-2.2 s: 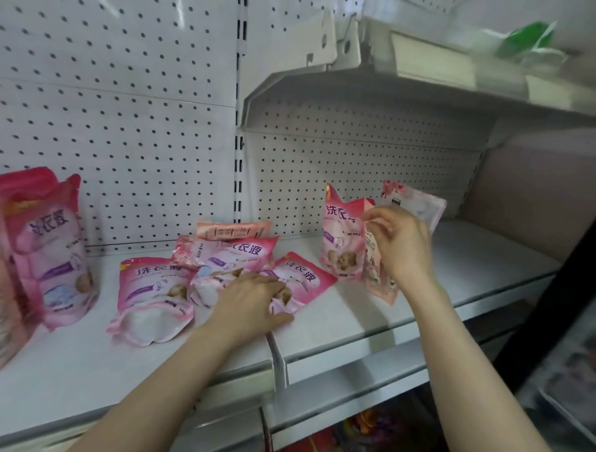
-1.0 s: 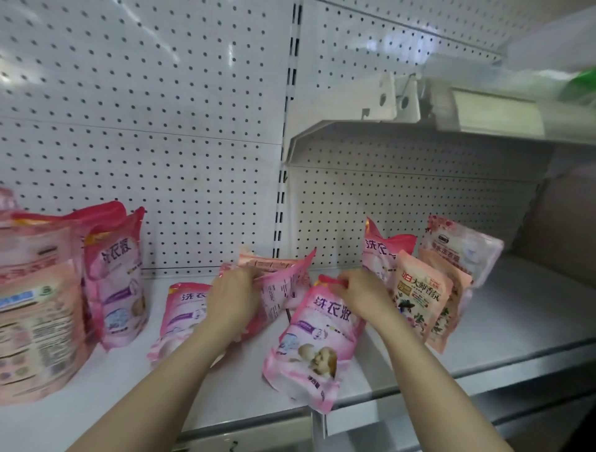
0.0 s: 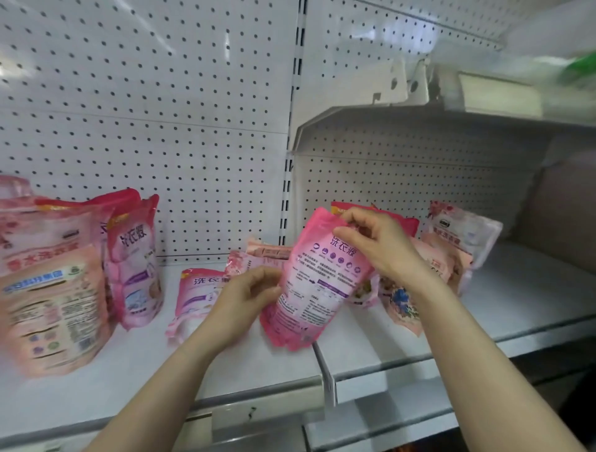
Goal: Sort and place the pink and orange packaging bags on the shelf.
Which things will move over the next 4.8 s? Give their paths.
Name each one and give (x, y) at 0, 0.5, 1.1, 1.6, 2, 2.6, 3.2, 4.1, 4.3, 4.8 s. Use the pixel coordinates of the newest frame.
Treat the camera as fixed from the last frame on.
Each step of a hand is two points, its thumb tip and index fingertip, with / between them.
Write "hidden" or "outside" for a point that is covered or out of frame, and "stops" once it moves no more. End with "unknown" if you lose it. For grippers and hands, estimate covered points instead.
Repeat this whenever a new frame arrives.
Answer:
pink detergent pouch: (315, 280) (360, 269) (370, 266) stops
pink detergent pouch: (197, 300) (197, 300) (194, 312) (197, 319) (205, 339) (191, 314) (155, 275) (151, 284) stops
pale pink floral pouch: (247, 264) (247, 264) (251, 276) (249, 296) (262, 284) (220, 223) (206, 249) stops
orange illustrated pouch: (268, 249) (268, 249) (268, 249) (268, 249) (268, 249) (268, 249) (317, 267) (250, 321) (237, 346) (253, 305)
left hand: (278, 294)/(287, 283) (234, 309)/(227, 311) (216, 325)/(221, 318) (200, 301)/(188, 325) (215, 348)/(185, 299) (181, 321)/(169, 276) (123, 256)/(115, 254) (133, 339)/(138, 306) (201, 349)/(215, 326) (249, 332)/(226, 290)
right hand: (334, 230)/(338, 236) (366, 223)/(366, 214) (265, 287)/(272, 297) (266, 308)/(299, 308) (288, 267)/(286, 250) (208, 192)/(201, 193) (265, 256)/(279, 250) (260, 312)/(278, 288) (255, 328)/(278, 286) (284, 282)/(279, 273)

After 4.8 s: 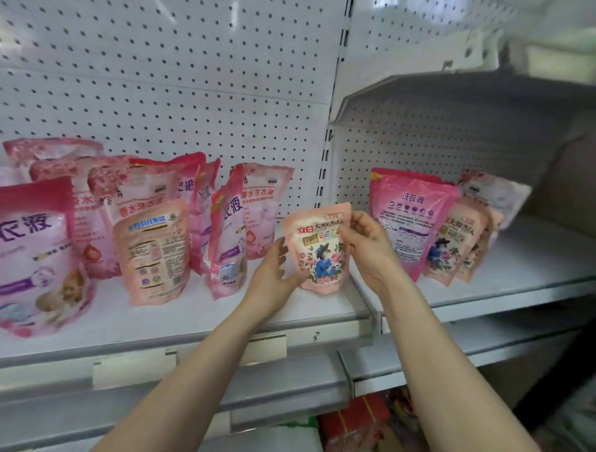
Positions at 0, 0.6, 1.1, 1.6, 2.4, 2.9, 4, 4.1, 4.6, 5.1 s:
orange illustrated pouch: (319, 249) (347, 254) (390, 276) (310, 388) outside outside outside outside outside outside
orange illustrated pouch: (453, 240) (453, 240) (480, 252) (373, 336) outside outside outside outside outside outside
left hand: (313, 273)/(286, 241) (333, 270)/(329, 257) (354, 282)/(340, 272) (281, 386)/(262, 366) outside outside outside outside outside outside
right hand: (341, 232)/(338, 224) (470, 252)/(488, 245) (499, 262)/(485, 259) (389, 340)/(385, 335) outside outside outside outside outside outside

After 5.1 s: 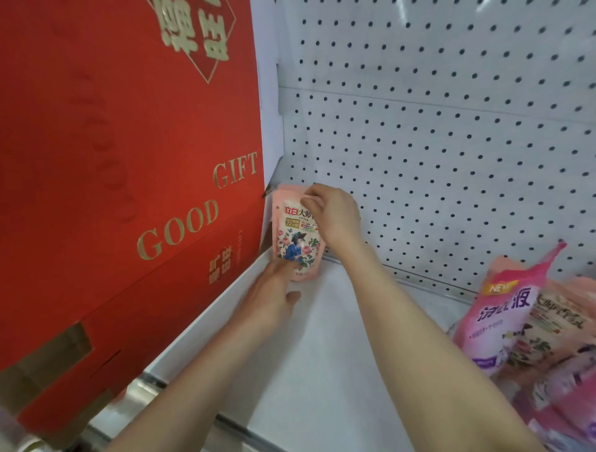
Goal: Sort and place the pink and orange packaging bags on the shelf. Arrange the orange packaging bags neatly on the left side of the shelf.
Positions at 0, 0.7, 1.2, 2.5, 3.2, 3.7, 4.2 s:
left hand: (300, 290)/(300, 254) (295, 304)/(300, 270) (374, 436)/(393, 417) outside unknown
right hand: (304, 197)/(304, 200) (332, 246)/(333, 209) outside unknown

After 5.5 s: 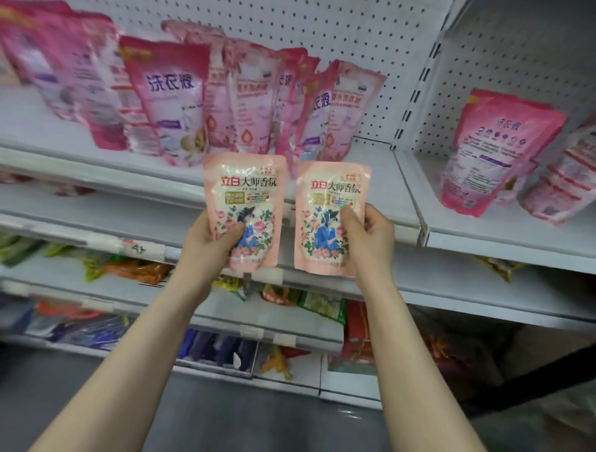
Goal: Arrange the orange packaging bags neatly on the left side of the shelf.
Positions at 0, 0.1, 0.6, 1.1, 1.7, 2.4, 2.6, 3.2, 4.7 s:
orange illustrated pouch: (245, 212) (202, 204) (15, 167) outside outside outside outside outside outside
orange illustrated pouch: (330, 218) (291, 211) (110, 176) outside outside outside outside stops
pink detergent pouch: hidden hidden (32, 44) (32, 44) (32, 44) (32, 44) (32, 44) (32, 44) (3, 53)
pink detergent pouch: hidden hidden (72, 62) (72, 62) (72, 62) (72, 62) (72, 62) (72, 62) (35, 60)
left hand: (243, 227)/(240, 214) (199, 219)/(199, 206) (9, 181)/(14, 171) outside outside outside outside outside (13, 76)/(17, 62)
right hand: (346, 209)/(339, 211) (306, 201)/(298, 204) (123, 161)/(119, 162) outside outside outside outside outside (22, 19)/(44, 19)

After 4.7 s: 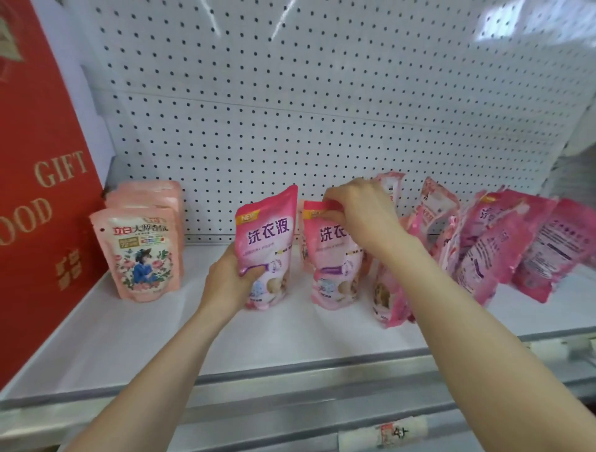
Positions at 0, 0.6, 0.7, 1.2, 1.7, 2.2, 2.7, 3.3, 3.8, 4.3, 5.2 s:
pink detergent pouch: (266, 248) (212, 257) (209, 256) (205, 258) (227, 256) (249, 221) (245, 219) stops
pink detergent pouch: (333, 253) (311, 252) (307, 252) (252, 211) (251, 171) stops
orange illustrated pouch: (314, 227) (314, 227) (314, 227) (314, 227) (314, 227) (314, 227) (314, 227) (311, 239) (278, 265) (144, 295) (130, 291)
orange illustrated pouch: hidden (360, 230) (360, 230) (360, 230) (360, 230) (360, 230) (360, 230) (360, 230) (344, 238) (222, 264) (140, 252)
left hand: (261, 269)/(252, 249) (215, 280)/(205, 258) (213, 282)/(206, 256) (211, 280)/(202, 259) (218, 276)/(215, 254) (244, 251)/(232, 226) (244, 254)/(234, 229) (290, 263)/(272, 237) (279, 271)/(271, 253) (143, 297)/(136, 281) (125, 291)/(113, 273)
right hand: (316, 213)/(331, 208) (297, 264)/(321, 245) (294, 271)/(310, 252) (247, 219)/(255, 210) (262, 156)/(260, 146) (248, 179)/(254, 187) (255, 169)/(251, 164) (309, 208)/(307, 215) (359, 217)/(350, 210) (214, 226)/(208, 217) (142, 234)/(144, 237)

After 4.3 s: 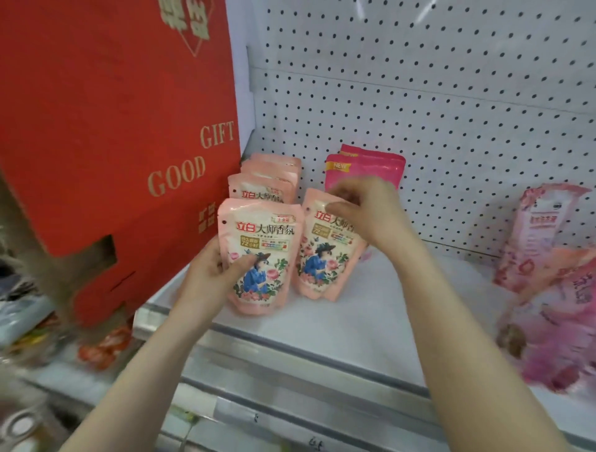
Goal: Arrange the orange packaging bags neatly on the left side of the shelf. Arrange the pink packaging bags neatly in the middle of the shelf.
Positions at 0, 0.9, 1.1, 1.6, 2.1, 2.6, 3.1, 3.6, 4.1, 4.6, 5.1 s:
orange illustrated pouch: (258, 256) (247, 249) (246, 247) (250, 242) (266, 257) (266, 257) (266, 257) (266, 257) hidden hidden hidden
orange illustrated pouch: (328, 246) (259, 217) (259, 217) (259, 217) (259, 217) (259, 217) (259, 217) (259, 217) hidden hidden hidden
pink detergent pouch: (549, 331) (549, 331) (549, 331) (549, 331) (549, 331) (571, 313) (559, 309) (546, 319) (503, 323) outside outside
left hand: (255, 257)/(252, 241) (242, 248)/(236, 229) (251, 266)/(211, 221) (255, 278)/(240, 216) (478, 324)/(480, 279) (564, 311)/(566, 296) (549, 298)/(547, 267) (568, 347)/(552, 299) (510, 312)/(501, 287) outside outside
right hand: (327, 207)/(324, 197) (266, 200)/(266, 204) (267, 208)/(267, 207) (309, 214)/(304, 206) outside outside outside outside outside outside outside

